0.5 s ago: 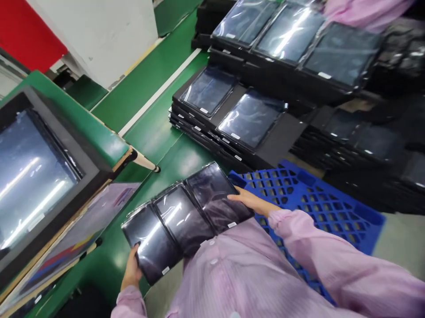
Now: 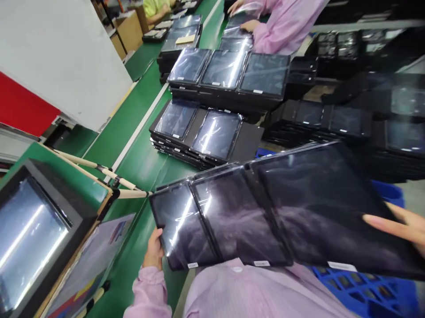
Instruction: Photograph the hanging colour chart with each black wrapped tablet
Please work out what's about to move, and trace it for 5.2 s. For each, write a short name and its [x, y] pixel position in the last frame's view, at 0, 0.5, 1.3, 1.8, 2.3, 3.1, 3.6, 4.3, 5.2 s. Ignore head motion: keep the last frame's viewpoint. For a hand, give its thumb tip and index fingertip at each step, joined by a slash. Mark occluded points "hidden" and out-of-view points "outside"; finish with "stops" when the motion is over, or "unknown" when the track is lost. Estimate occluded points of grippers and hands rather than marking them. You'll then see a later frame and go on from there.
black tray of three wrapped tablets: [238, 216] [208, 125] [203, 122] [170, 132] hidden hidden hidden hidden hidden
black foam tray: hidden hidden hidden hidden outside outside [71, 282] outside outside
black wrapped tablet: hidden hidden hidden hidden outside outside [50, 305] outside outside
black wrapped tablet: hidden hidden hidden hidden [67, 299] [67, 299] [81, 269] [62, 306] outside
left hand: [161, 227]/[162, 225] [132, 118]/[140, 116] [179, 179]/[177, 175] [187, 283]/[176, 272] outside outside outside outside unknown

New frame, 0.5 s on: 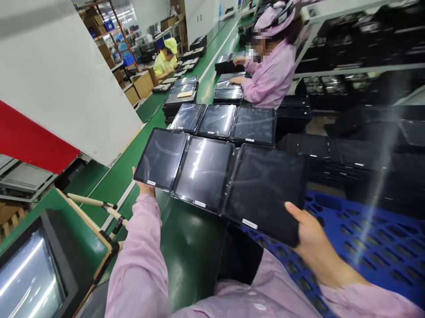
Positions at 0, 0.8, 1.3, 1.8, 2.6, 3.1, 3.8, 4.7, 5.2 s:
black tray of three wrapped tablets: [206, 172] [200, 170] [171, 176] hidden hidden hidden hidden hidden hidden
left hand: [137, 165]/[145, 161] [180, 226]/[178, 220] outside outside outside outside outside unknown
right hand: [279, 206]/[275, 203] [267, 198]/[248, 197] [188, 312]/[183, 297] outside/[173, 301] outside outside/[96, 314] outside unknown

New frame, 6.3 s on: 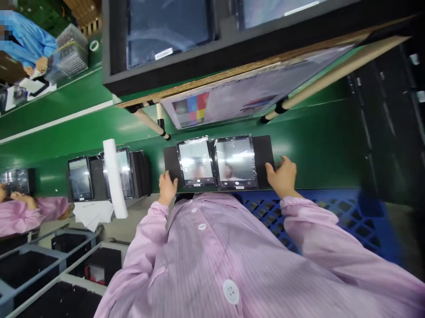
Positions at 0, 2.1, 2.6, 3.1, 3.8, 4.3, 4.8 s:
white foam strip: [115, 178] [283, 158] [288, 155] [315, 160] [261, 164] [262, 160] [264, 161]
right hand: [267, 165]/[274, 159] [282, 165]/[306, 166] [285, 165]/[310, 162] [296, 172]/[324, 160] [256, 167]/[251, 161] [260, 165]/[251, 160] [265, 164]/[251, 159]

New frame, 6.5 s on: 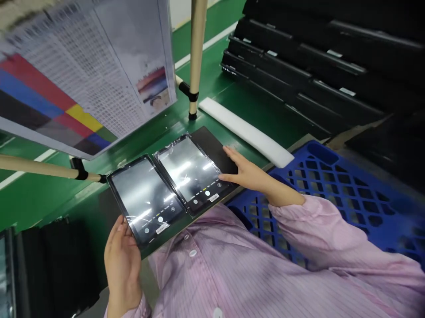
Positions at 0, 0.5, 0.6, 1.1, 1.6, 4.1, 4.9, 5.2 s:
black wrapped tablet: [146, 200] [137, 206] [127, 198] [117, 182] [118, 181] [89, 210] [114, 181] [111, 177]
left hand: [123, 220]/[123, 215] [110, 244]/[112, 225] [99, 251]/[100, 230] [161, 227]/[70, 253] [165, 224]/[74, 251] [167, 215]/[87, 220] [159, 214]/[83, 241] [161, 214]/[85, 240]
right hand: [217, 174]/[222, 146] [169, 205]/[159, 179] [174, 192]/[159, 174] [173, 180]/[154, 180] [177, 185]/[165, 187] [164, 197]/[168, 197] [176, 174]/[159, 175] [176, 168]/[156, 170]

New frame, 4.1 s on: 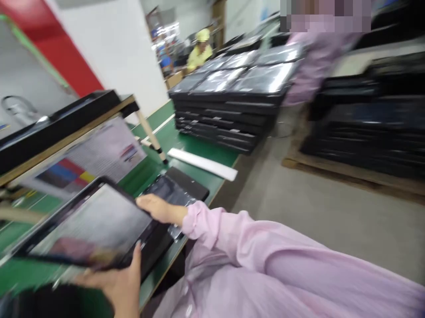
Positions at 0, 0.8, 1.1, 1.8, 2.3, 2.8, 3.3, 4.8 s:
black wrapped tablet: [90, 225] [105, 210] [103, 207] [101, 217] [116, 235] [129, 249] [124, 249] [124, 249]
black wrapped tablet: [169, 199] [169, 199] [169, 199] [169, 199] [169, 199] [169, 199] [153, 199] [89, 213]
left hand: [144, 233]/[83, 250] [142, 241]/[80, 265] [143, 240]/[81, 264] [97, 272]/[72, 263] [99, 281]/[90, 270] [111, 267]/[105, 260] [152, 222]/[142, 219] [107, 261]/[82, 257]
right hand: [129, 203]/[139, 213] [141, 195]/[136, 202] [143, 193]/[134, 200] [138, 196]/[128, 202] [124, 214]/[118, 189] [182, 188]/[182, 185] [167, 185]/[168, 184] [137, 189]/[126, 204]

